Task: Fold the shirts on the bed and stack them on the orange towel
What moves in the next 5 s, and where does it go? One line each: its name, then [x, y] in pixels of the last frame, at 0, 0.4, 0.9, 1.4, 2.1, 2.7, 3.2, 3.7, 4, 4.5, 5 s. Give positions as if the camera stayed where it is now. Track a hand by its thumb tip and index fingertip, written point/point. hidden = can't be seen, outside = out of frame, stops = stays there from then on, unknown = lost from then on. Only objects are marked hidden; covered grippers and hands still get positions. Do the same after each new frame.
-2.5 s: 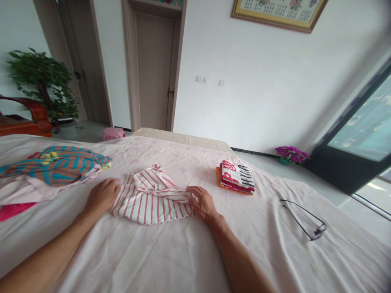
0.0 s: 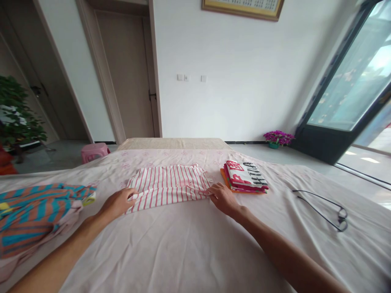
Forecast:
red and white striped shirt: [168, 186] [165, 206] [168, 214] [168, 214] [168, 214] [168, 214] [168, 214] [163, 219] [164, 222] [164, 204] [166, 203]
left hand: [134, 198]/[137, 195] [101, 249]/[112, 245] [164, 195]/[168, 188] [155, 182]/[152, 174] [151, 181]/[152, 176] [162, 207]/[161, 194] [132, 225]/[136, 208] [92, 285]/[106, 268] [89, 278]/[101, 271] [122, 210]/[120, 214] [120, 213]/[121, 206]
right hand: [213, 196]/[207, 196] [231, 218]/[221, 224] [187, 193]/[183, 184] [191, 183]/[193, 174] [189, 181]/[192, 173] [175, 211]/[178, 195] [210, 204]/[210, 192] [232, 242]/[226, 241] [235, 236]/[231, 241] [215, 192]/[211, 192] [215, 199]/[212, 193]

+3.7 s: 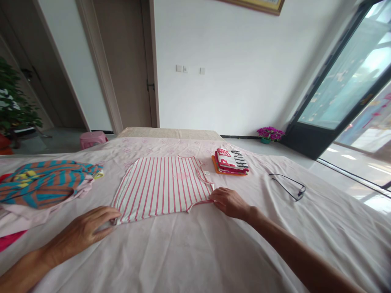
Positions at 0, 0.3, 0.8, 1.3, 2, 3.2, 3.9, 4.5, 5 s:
red and white striped shirt: [162, 186] [163, 188] [163, 178] [164, 179] [164, 177] [160, 182] [164, 182] stops
left hand: [110, 227]/[119, 217] [108, 222]/[116, 218] [129, 181]/[126, 184] [127, 184]/[126, 180] [153, 193]/[158, 183] [142, 162]/[142, 160] [139, 172]/[141, 173] [134, 182]/[131, 183] [132, 180]/[132, 174]
right hand: [214, 203]/[210, 203] [217, 199]/[213, 202] [205, 171]/[202, 172] [204, 177]/[203, 173] [177, 190]/[174, 178] [181, 158]/[178, 159] [201, 165]/[194, 160] [192, 176]/[194, 176] [194, 177]/[193, 177]

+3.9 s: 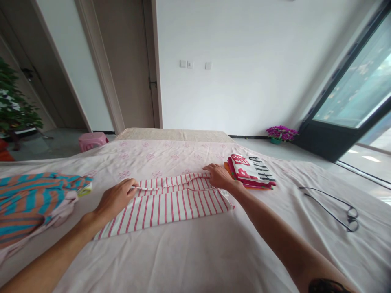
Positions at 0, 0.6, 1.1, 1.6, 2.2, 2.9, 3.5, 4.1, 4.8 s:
red and white striped shirt: [166, 202] [167, 202] [169, 202] [169, 202] [169, 200] [165, 205] [168, 207] [170, 208] [159, 222]
left hand: [135, 189]/[137, 189] [127, 203]/[124, 203] [125, 201]/[125, 191] [119, 209]/[119, 194] [153, 226]/[160, 204] [134, 194]/[138, 193] [127, 201]/[134, 201] [184, 198]/[187, 188] [188, 203]/[190, 189]
right hand: [213, 177]/[203, 169] [203, 194]/[205, 192] [206, 195]/[204, 194] [208, 200]/[206, 196] [190, 221]/[184, 200] [190, 180]/[190, 183] [209, 183]/[204, 183] [216, 180]/[213, 175] [203, 182]/[201, 173]

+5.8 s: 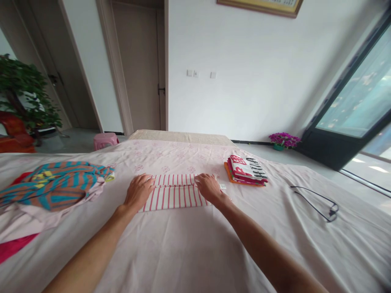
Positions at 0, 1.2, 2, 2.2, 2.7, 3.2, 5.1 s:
red and white striped shirt: [175, 192] [175, 192] [175, 192] [175, 192] [175, 192] [175, 192] [203, 191]
left hand: [152, 185]/[154, 180] [144, 181]/[141, 185] [164, 185]/[161, 176] [164, 185]/[161, 176] [157, 184]/[153, 176] [146, 184]/[137, 180] [190, 175]/[189, 177]
right hand: [197, 182]/[195, 181] [193, 186]/[189, 189] [188, 181]/[186, 180] [181, 181]/[184, 173] [203, 181]/[208, 174] [205, 181]/[209, 174] [208, 181]/[208, 176]

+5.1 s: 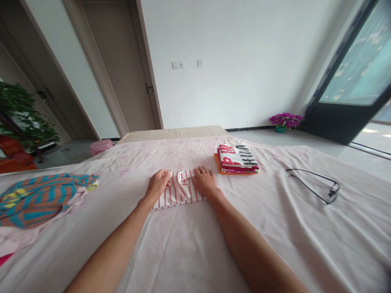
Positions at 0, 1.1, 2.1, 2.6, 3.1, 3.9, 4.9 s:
red and white striped shirt: [180, 189] [180, 188] [161, 189] [170, 189] [186, 193] [185, 189] [185, 189]
left hand: [171, 173]/[171, 175] [162, 182]/[159, 181] [148, 179]/[149, 174] [170, 172]/[169, 162] [190, 172]/[187, 167] [189, 189]/[185, 179] [166, 216]/[171, 198]
right hand: [193, 176]/[194, 171] [206, 166]/[202, 164] unknown

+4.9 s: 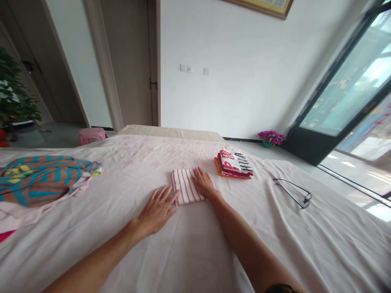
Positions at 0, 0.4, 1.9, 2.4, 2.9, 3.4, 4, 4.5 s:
red and white striped shirt: [188, 186] [188, 186] hidden [187, 186] [212, 164] [235, 155] [236, 157] [236, 159]
left hand: [175, 207]/[179, 192] [158, 200]/[166, 192] [160, 201]/[167, 194] stops

